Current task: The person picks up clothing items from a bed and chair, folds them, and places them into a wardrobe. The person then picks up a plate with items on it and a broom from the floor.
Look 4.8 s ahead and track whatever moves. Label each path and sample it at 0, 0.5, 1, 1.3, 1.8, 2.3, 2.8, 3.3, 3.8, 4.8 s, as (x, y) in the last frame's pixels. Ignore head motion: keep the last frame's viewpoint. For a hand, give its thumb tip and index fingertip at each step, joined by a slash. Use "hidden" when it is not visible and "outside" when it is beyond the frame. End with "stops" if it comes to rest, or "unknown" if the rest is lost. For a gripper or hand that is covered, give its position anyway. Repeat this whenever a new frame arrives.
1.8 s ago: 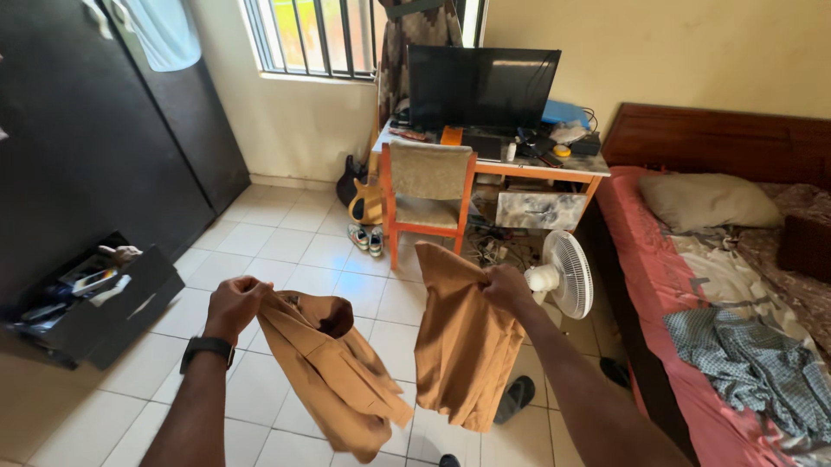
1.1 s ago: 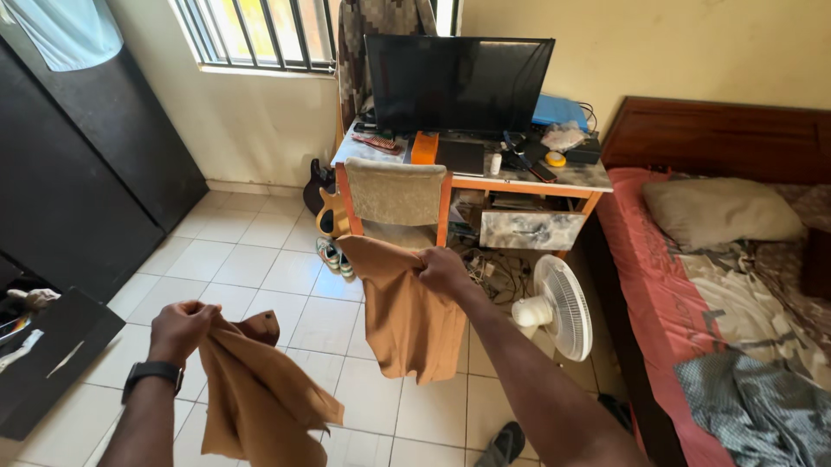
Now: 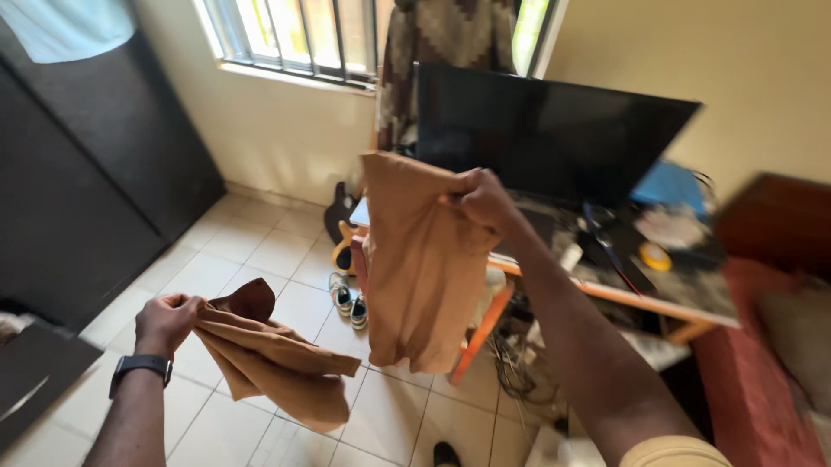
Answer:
tan collared shirt: (275, 357) (295, 329) (332, 265) (398, 174) (431, 245) (431, 245) (431, 245) hidden hidden hidden
folded tan trousers: (422, 263) (456, 215) (469, 228) (469, 228) hidden hidden hidden hidden hidden hidden
left hand: (202, 299)/(199, 307) (235, 266)/(239, 276) (252, 174)/(263, 152) (359, 4)/outside (449, 178)/(445, 172) (325, 218)/(315, 217) outside outside unknown
right hand: (442, 201)/(441, 192) (481, 155)/(484, 145) (473, 160)/(470, 153) (500, 178)/(499, 172) (542, 209)/(541, 205) (424, 177)/(418, 172) (135, 379)/(110, 380) outside outside unknown

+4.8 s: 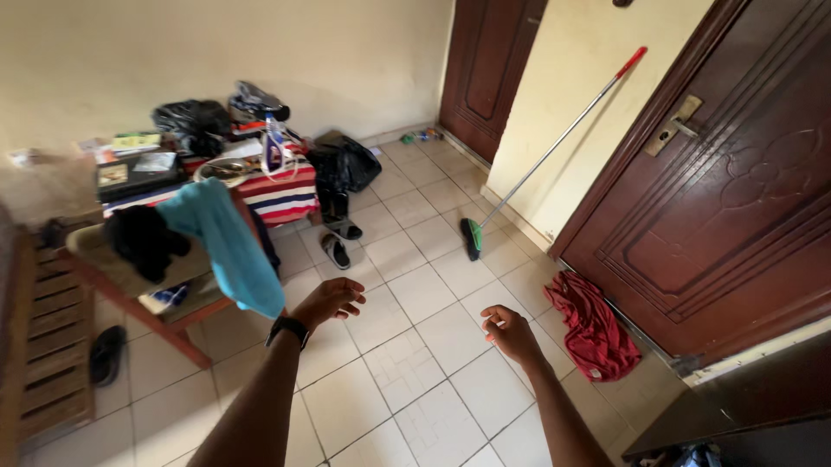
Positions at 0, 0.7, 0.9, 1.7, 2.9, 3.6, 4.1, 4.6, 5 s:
stacked dirty plates with fork: (229, 169) (229, 169) (229, 169) (229, 169) (229, 169) (232, 165) (220, 134) (249, 90) (297, 91)
left hand: (356, 294)/(361, 293) (339, 196)/(339, 198) (309, 177)/(311, 180) (214, 122)/(219, 127) (181, 155)/(187, 161) (189, 180)/(193, 184) (196, 182)/(198, 189) (183, 117)/(190, 123) (233, 90)/(248, 103)
right hand: (487, 325)/(484, 320) (430, 196)/(427, 198) (401, 178)/(397, 180) (308, 133)/(306, 136) (262, 182)/(261, 184) (254, 172)/(252, 168) (254, 131)/(246, 129) (285, 96)/(279, 92) (332, 100)/(330, 96)

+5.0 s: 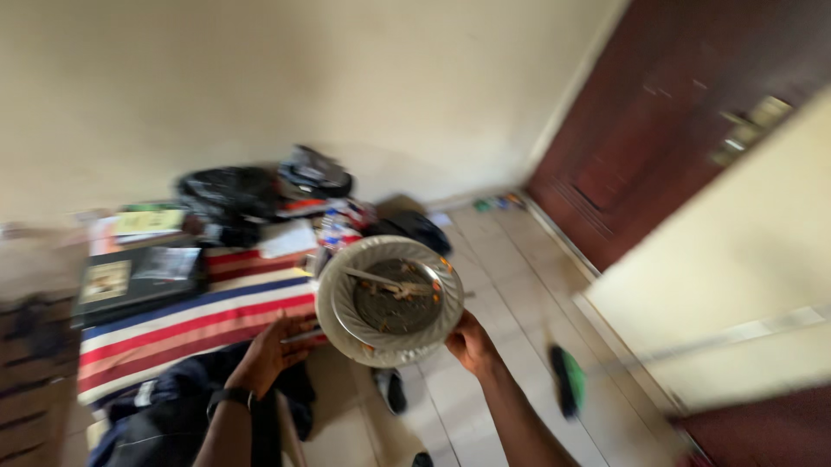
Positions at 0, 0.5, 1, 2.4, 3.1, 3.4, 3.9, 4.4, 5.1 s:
stacked dirty plates with fork: (390, 300) (511, 316) (617, 291) (541, 172) (529, 186) (499, 187) (445, 160) (438, 150) (443, 154)
green broom with red-tipped metal handle: (701, 345) (701, 345) (701, 345) (701, 345) (713, 245) (682, 203) (625, 154) (569, 118) (510, 99)
left hand: (287, 317)/(308, 320) (443, 280)/(472, 289) (547, 260)/(558, 265) (530, 161)/(536, 154) (535, 186)/(526, 182) (503, 187)/(497, 180) (445, 153)/(443, 145) (440, 136)/(435, 133) (454, 144)/(443, 146)
right hand: (448, 328)/(440, 310) (582, 358)/(569, 331) (722, 331)/(695, 311) (796, 294)/outside (737, 221)/(742, 224) (695, 184)/(701, 185) (638, 133)/(640, 131) (577, 108)/(578, 100) (517, 88)/(517, 85)

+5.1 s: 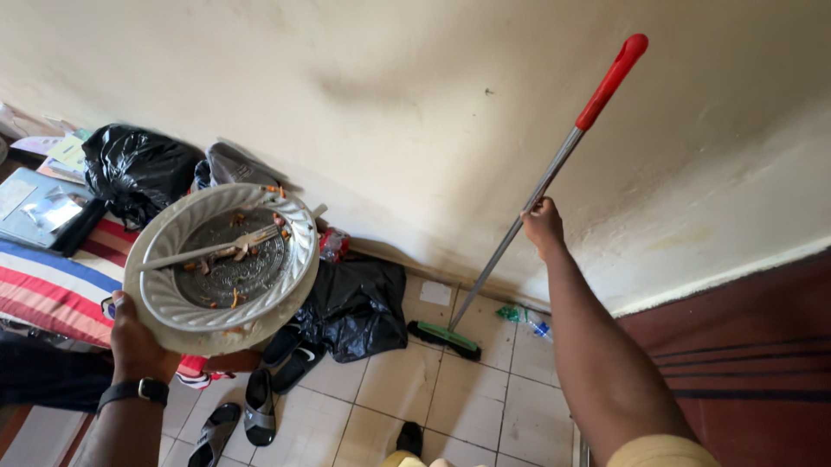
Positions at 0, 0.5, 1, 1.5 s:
stacked dirty plates with fork: (222, 267) (244, 276) (260, 298) (388, 440)
left hand: (117, 291)/(159, 270) (132, 284)/(179, 265) (149, 269)/(206, 262) (304, 374)/(350, 372)
right hand: (522, 211)/(532, 204) (546, 283)/(556, 269) outside outside

